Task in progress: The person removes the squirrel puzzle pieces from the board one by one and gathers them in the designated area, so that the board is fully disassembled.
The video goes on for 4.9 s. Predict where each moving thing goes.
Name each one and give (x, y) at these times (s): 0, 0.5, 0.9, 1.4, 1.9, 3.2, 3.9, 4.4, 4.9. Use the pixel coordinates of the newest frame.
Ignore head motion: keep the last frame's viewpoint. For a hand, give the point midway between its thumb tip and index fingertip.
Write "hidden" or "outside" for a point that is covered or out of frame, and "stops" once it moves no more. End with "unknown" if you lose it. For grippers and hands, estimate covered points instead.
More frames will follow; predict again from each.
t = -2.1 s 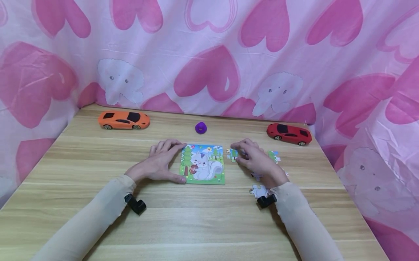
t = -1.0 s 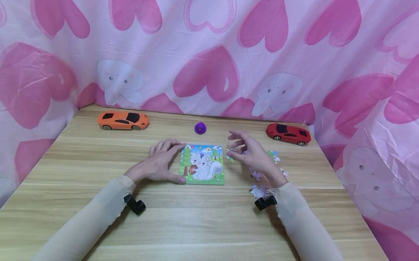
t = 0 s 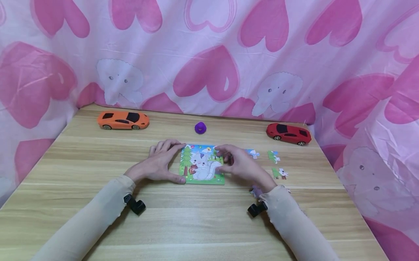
white and green puzzle edge piece with squirrel tail top: (215, 163) (215, 163) (215, 163) (215, 163) (215, 163) (223, 151) (240, 154) (236, 169) (235, 173)
right hand: (215, 160) (214, 163) (213, 164) (212, 163) (213, 163) (224, 150) (241, 155) (238, 170) (236, 173)

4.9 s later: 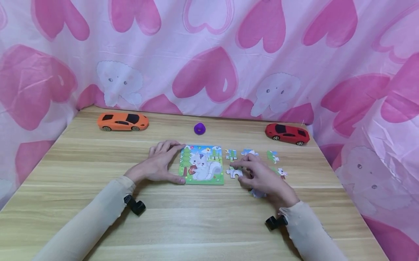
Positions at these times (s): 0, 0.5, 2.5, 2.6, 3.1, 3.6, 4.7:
right hand: (235, 173) (235, 173) (215, 166) (215, 169) (213, 176) (214, 176) (215, 170)

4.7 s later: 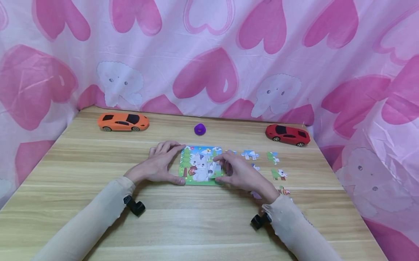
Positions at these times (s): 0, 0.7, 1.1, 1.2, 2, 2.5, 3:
green and white puzzle corner piece with grass: (215, 171) (229, 159) (237, 163) (237, 166) (239, 187) (239, 190) hidden
right hand: (215, 171) (229, 161) (237, 164) (238, 167) (239, 189) (239, 192) unknown

